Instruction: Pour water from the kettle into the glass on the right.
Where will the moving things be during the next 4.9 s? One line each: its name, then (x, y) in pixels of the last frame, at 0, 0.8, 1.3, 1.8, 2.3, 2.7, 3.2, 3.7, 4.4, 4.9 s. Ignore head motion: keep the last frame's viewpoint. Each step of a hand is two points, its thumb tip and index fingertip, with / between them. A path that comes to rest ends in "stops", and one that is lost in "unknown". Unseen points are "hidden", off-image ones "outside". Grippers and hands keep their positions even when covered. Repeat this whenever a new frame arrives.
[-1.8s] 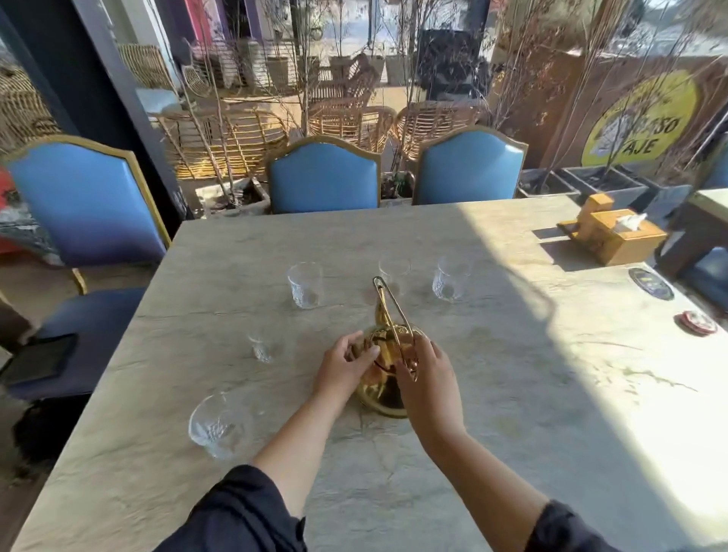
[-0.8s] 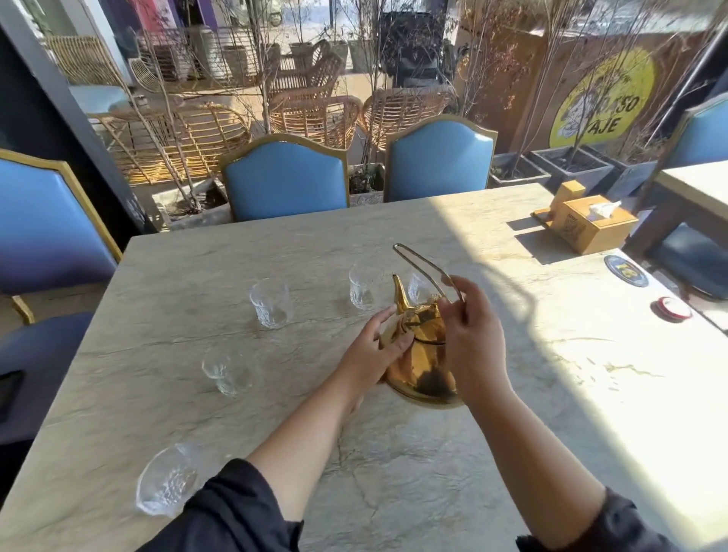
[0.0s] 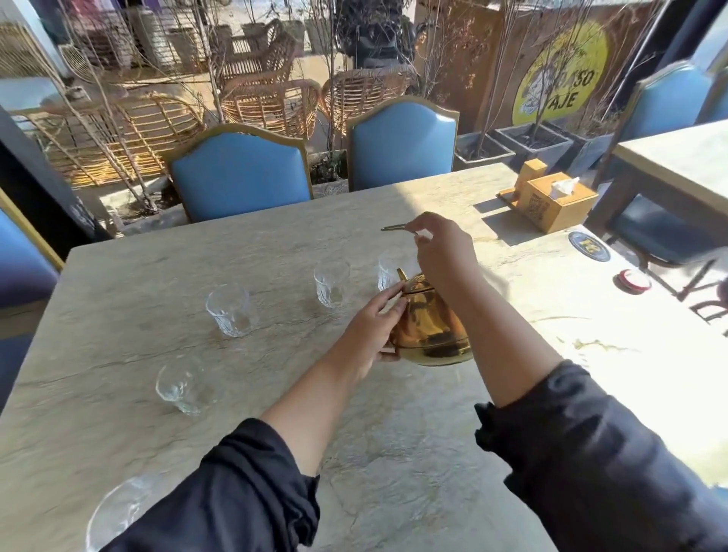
golden kettle: (430, 320) (428, 321) (431, 319) (430, 315) (419, 329) (380, 329) (365, 322) stops
left hand: (407, 297)/(409, 281) (407, 298)/(410, 291) (409, 297)/(411, 290) (408, 293)/(409, 286) (400, 305)/(397, 288) (360, 315)/(359, 295) (343, 307)/(343, 295) (340, 308)/(340, 296) (337, 307)/(339, 295) (334, 305)/(338, 295)
right hand: (429, 234)/(408, 224) (430, 234)/(407, 223) (428, 232)/(408, 222) (428, 225)/(409, 216) (431, 251)/(414, 234) (374, 244)/(360, 235) (340, 235)/(324, 232) (339, 236)/(322, 233) stops

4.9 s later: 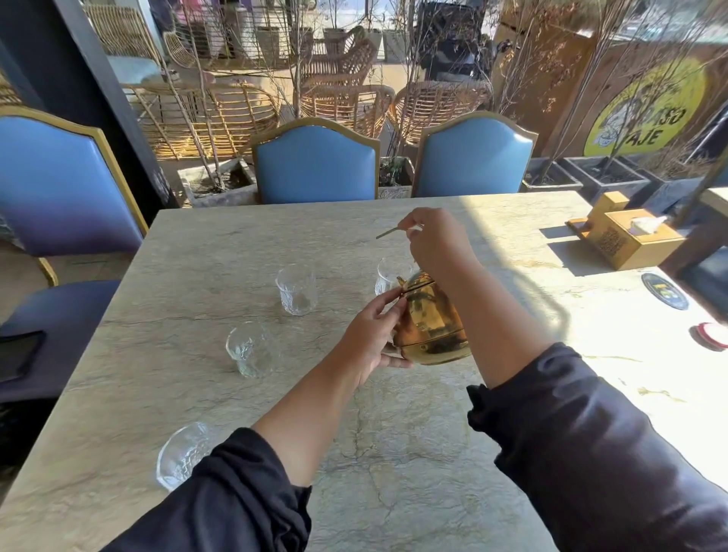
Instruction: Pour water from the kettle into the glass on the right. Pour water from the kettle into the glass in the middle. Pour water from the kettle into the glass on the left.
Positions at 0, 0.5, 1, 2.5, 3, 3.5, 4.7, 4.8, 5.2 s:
golden kettle: (431, 320) (428, 325) (398, 338) (345, 320) (344, 319) (343, 318) (333, 376) (329, 387) (306, 397)
left hand: (404, 299)/(406, 291) (403, 304)/(403, 292) (381, 322)/(366, 298) (318, 308)/(315, 298) (319, 309)/(316, 298) (316, 308)/(313, 298) (311, 369)/(298, 343) (306, 381)/(293, 353) (281, 391)/(274, 365)
right hand: (420, 231)/(400, 225) (428, 239)/(410, 230) (402, 261)/(393, 257) (308, 238)/(294, 242) (306, 235)/(292, 238) (302, 235)/(288, 238) (306, 292)/(291, 289) (294, 302)/(277, 301) (246, 310)/(231, 312)

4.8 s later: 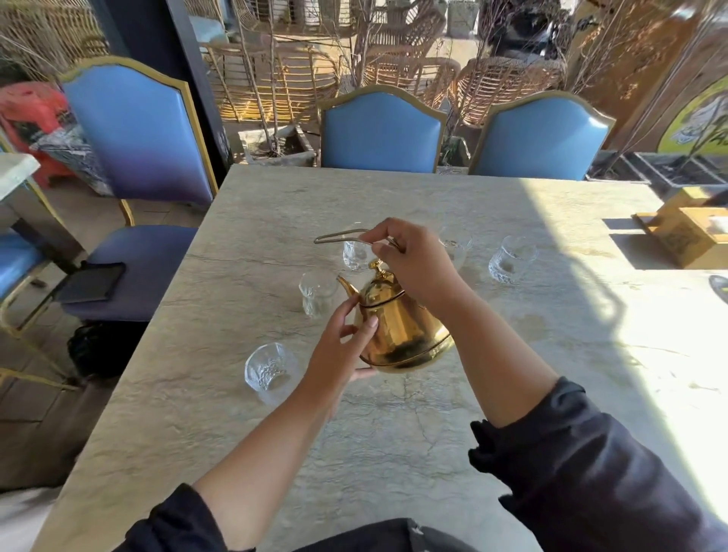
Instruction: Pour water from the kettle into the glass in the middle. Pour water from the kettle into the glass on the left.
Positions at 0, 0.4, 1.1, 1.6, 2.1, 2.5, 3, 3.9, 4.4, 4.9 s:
golden kettle: (399, 324) (378, 330) (373, 334) (375, 334) (372, 332) (373, 334) (377, 356) (355, 424) (356, 435) (354, 439)
left hand: (378, 317)/(365, 295) (356, 322)/(347, 303) (348, 323)/(341, 305) (348, 322)/(343, 304) (345, 322)/(340, 305) (346, 323)/(342, 304) (358, 345)/(339, 310) (330, 422)/(312, 387) (328, 429)/(314, 395) (324, 432)/(309, 400)
right hand: (380, 243)/(365, 242) (339, 244)/(325, 246) (325, 245)/(313, 246) (325, 243)/(312, 246) (322, 241)/(308, 246) (329, 244)/(314, 245) (361, 270)/(345, 265) (279, 340)/(261, 342) (273, 343)/(256, 349) (267, 348)/(251, 350)

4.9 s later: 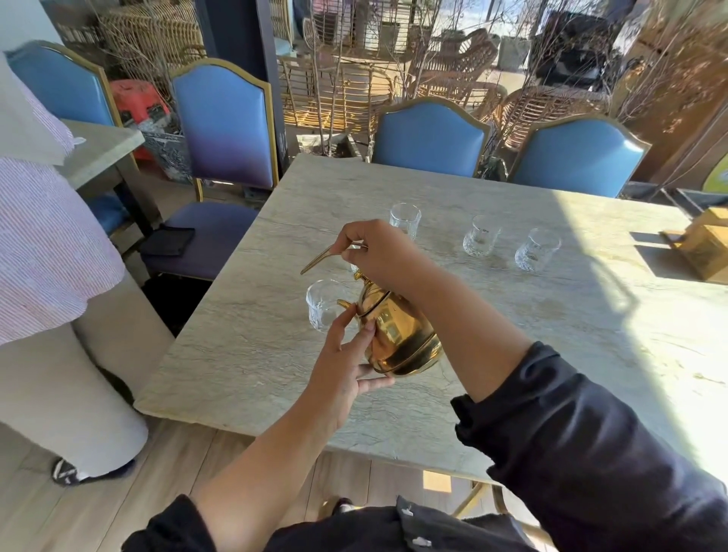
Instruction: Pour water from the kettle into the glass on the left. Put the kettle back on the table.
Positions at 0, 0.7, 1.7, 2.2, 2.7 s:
golden kettle: (397, 329) (396, 331) (411, 341) (448, 308) (451, 295)
left hand: (375, 323)/(363, 305) (375, 324)/(364, 306) (387, 337)/(371, 310) (433, 299)/(419, 272) (438, 292)/(431, 271)
right hand: (346, 248)/(333, 250) (340, 248)/(328, 252) (390, 268)/(383, 259) (466, 265)/(473, 277) (465, 266)/(473, 279)

